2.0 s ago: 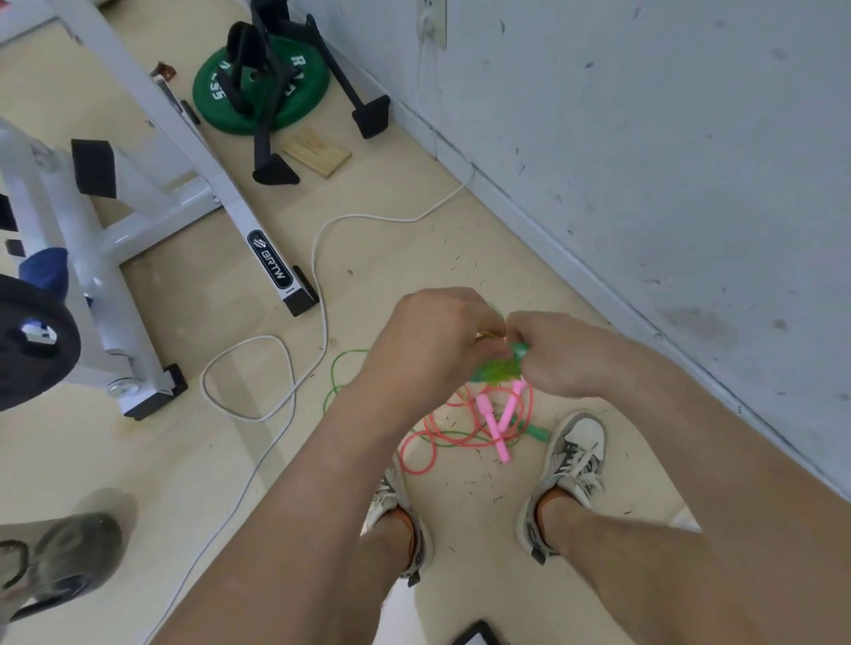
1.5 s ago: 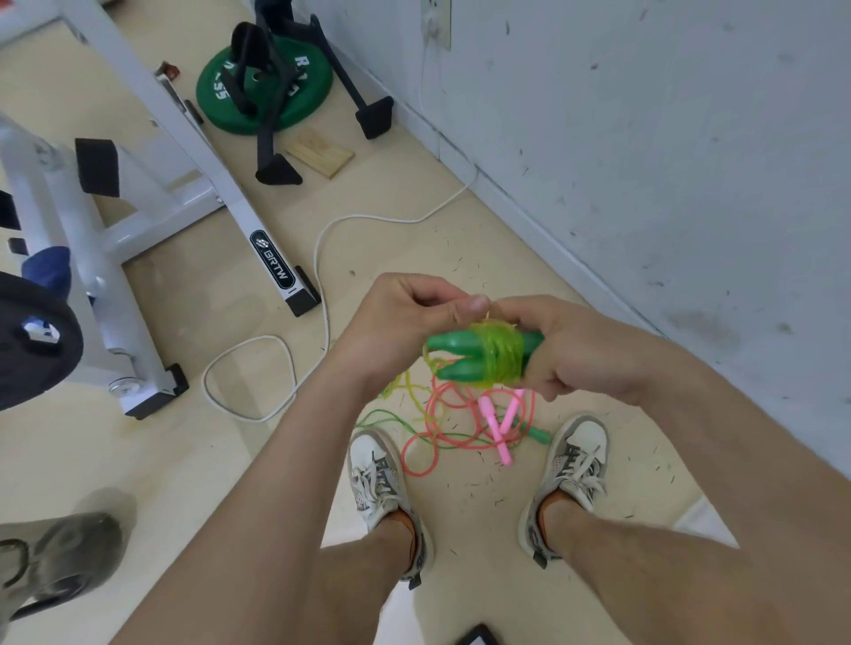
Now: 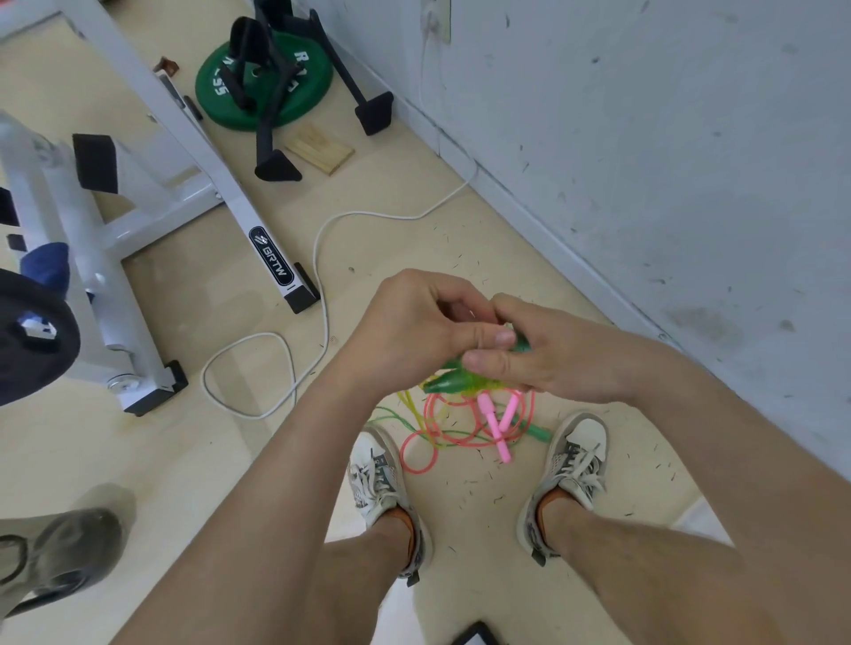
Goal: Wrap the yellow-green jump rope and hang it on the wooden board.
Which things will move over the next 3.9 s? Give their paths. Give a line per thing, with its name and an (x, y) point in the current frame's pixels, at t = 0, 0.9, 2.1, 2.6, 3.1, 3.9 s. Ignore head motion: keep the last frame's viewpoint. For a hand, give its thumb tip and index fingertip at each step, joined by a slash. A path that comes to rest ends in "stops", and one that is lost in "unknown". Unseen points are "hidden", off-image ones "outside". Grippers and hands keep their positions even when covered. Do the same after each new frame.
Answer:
yellow-green jump rope with green handles: (465, 378) (524, 294) (495, 332) (536, 300) (491, 371) (561, 275)
left hand: (515, 337)/(500, 327) (546, 325)/(516, 356) (509, 293)/(495, 325) (545, 350)/(523, 381) (499, 322)/(491, 321) (542, 348)/(526, 373)
right hand: (458, 361)/(483, 349) (575, 248)/(571, 284) (501, 272)/(493, 306) (589, 250)/(579, 281) (506, 298)/(515, 326) (617, 255)/(615, 274)

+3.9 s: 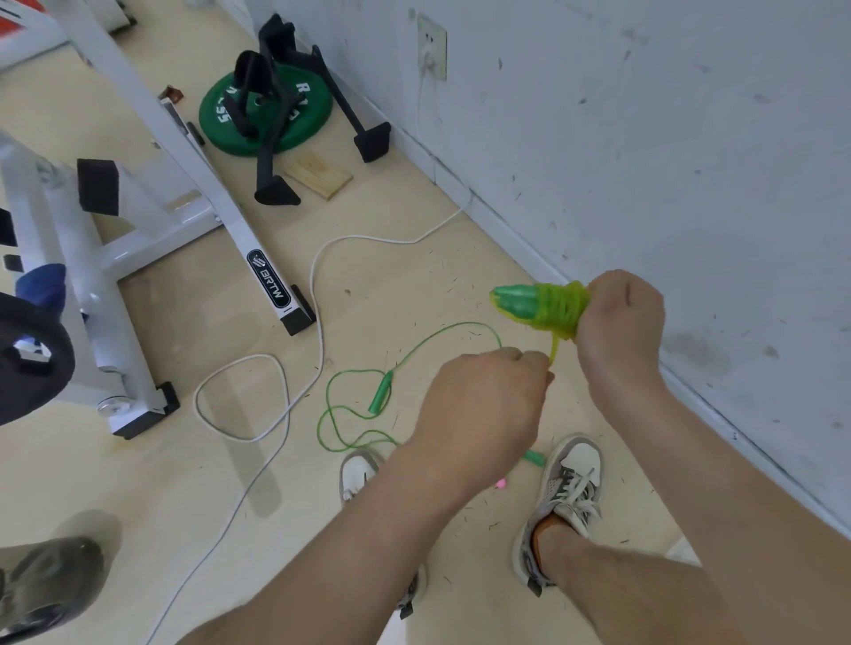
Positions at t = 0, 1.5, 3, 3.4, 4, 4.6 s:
yellow-green jump rope with green handles: (552, 306) (524, 355) (493, 338) (501, 334) (477, 343) (483, 341)
left hand: (535, 376)/(520, 401) (493, 351)/(493, 357) (461, 309)/(478, 304) (488, 317)/(474, 270) (448, 273)/(435, 254) (446, 301)/(456, 275)
right hand: (605, 287)/(604, 305) (503, 308)/(527, 309) (479, 301)/(448, 297) (493, 292)/(458, 299) (472, 300)/(435, 315) (477, 294)/(445, 312)

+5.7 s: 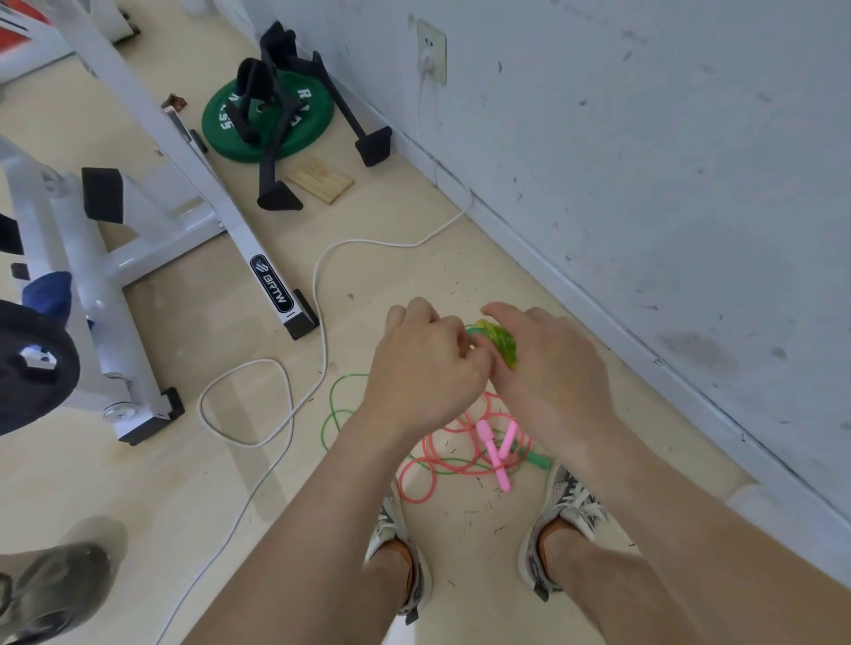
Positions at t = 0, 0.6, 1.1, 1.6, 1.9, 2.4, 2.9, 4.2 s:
yellow-green jump rope with green handles: (497, 342) (481, 369) (475, 375) (564, 376) (808, 408) hidden hidden hidden
left hand: (474, 338)/(460, 360) (453, 331)/(437, 350) (455, 353)/(436, 366) (538, 388)/(489, 379) outside/(810, 488) unknown
right hand: (479, 330)/(481, 302) (455, 393)/(446, 318) (454, 392)/(454, 359) (517, 436)/(508, 389) outside unknown

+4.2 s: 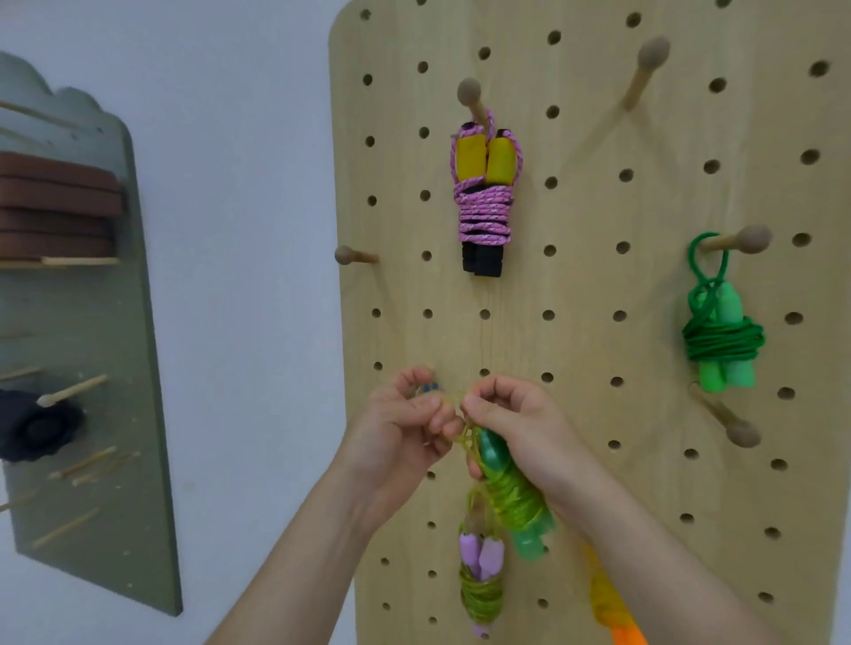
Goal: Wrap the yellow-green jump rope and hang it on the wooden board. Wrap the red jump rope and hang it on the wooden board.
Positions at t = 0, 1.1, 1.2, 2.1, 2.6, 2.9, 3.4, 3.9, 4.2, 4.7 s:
yellow-green jump rope with green handles: (513, 495) (368, 312) (372, 312) (368, 314) (368, 314) hidden hidden hidden hidden hidden
left hand: (437, 410)/(434, 379) (342, 255)/(349, 251) (355, 260)/(360, 253) (346, 248)/(347, 248) (358, 511)/(379, 507) outside outside outside outside outside
right hand: (458, 399)/(467, 414) (355, 250)/(359, 252) (366, 253)/(369, 257) (398, 301)/(390, 312) (362, 515)/(345, 532) outside outside outside outside outside

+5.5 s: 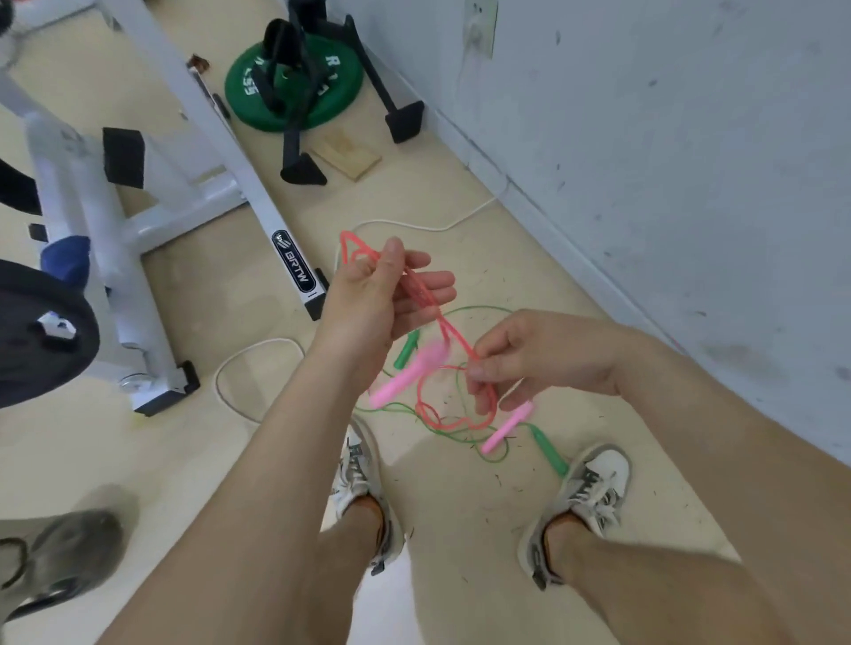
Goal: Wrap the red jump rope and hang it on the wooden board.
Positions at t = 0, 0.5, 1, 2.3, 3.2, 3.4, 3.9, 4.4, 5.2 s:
red jump rope with pink handles: (441, 348) (504, 328) (460, 385) (459, 371) (457, 356) (501, 348) (514, 340) (496, 393) (462, 351)
left hand: (393, 239)/(425, 263) (517, 346)/(526, 398) (433, 381)/(420, 414) (417, 397)/(455, 357) (416, 296)/(418, 243) (468, 333)/(463, 337) (414, 364)/(433, 365) (489, 317)/(508, 321) (433, 274)/(443, 284)
right hand: (464, 375)/(472, 397) (572, 177)/(564, 185) (682, 265)/(678, 262) (497, 212)/(480, 223) (442, 331)/(441, 354) (477, 282)/(462, 306) (530, 240)/(524, 250) (462, 260)/(446, 281) (443, 397)/(444, 393)

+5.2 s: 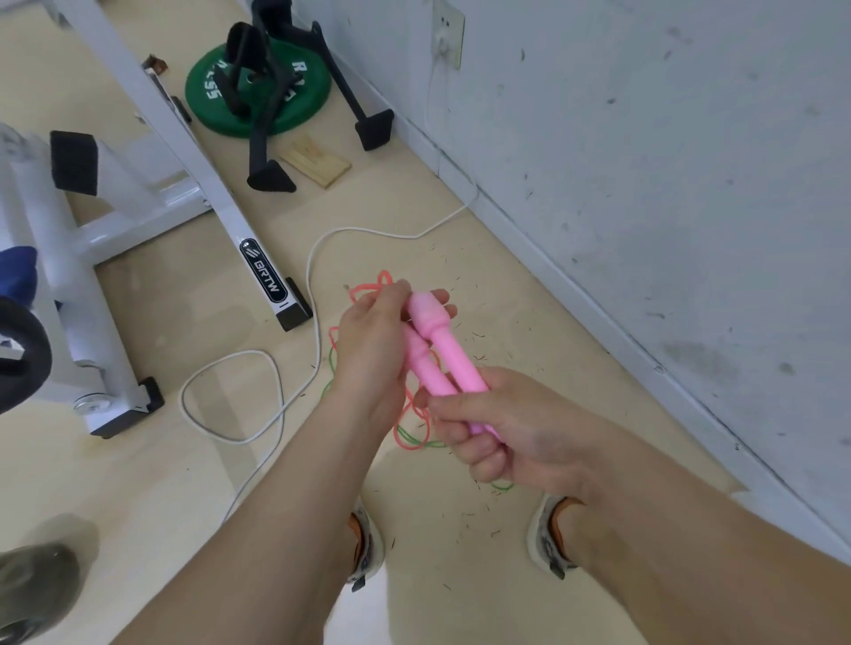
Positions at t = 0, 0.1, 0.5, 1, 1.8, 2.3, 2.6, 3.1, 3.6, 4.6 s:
red jump rope with pink handles: (441, 362) (445, 374) (457, 346) (486, 284) (465, 418) (472, 343) (504, 255) (489, 320) (487, 407) (476, 313)
left hand: (411, 286)/(420, 295) (412, 293)/(407, 295) (401, 272)/(369, 275) (453, 301)/(450, 307) (497, 415)/(486, 392) (448, 317)/(464, 346) (481, 303)/(481, 345) (485, 348)/(476, 351) (496, 392)/(493, 376) (477, 309)/(490, 319)
right hand: (425, 408)/(425, 404) (438, 420)/(436, 423) (473, 388)/(475, 394) (476, 319)/(478, 323) (464, 437)/(519, 426) (508, 363)/(516, 394) (498, 277)/(511, 312) (479, 348)/(512, 364) (483, 436)/(540, 422) (481, 384)/(510, 377)

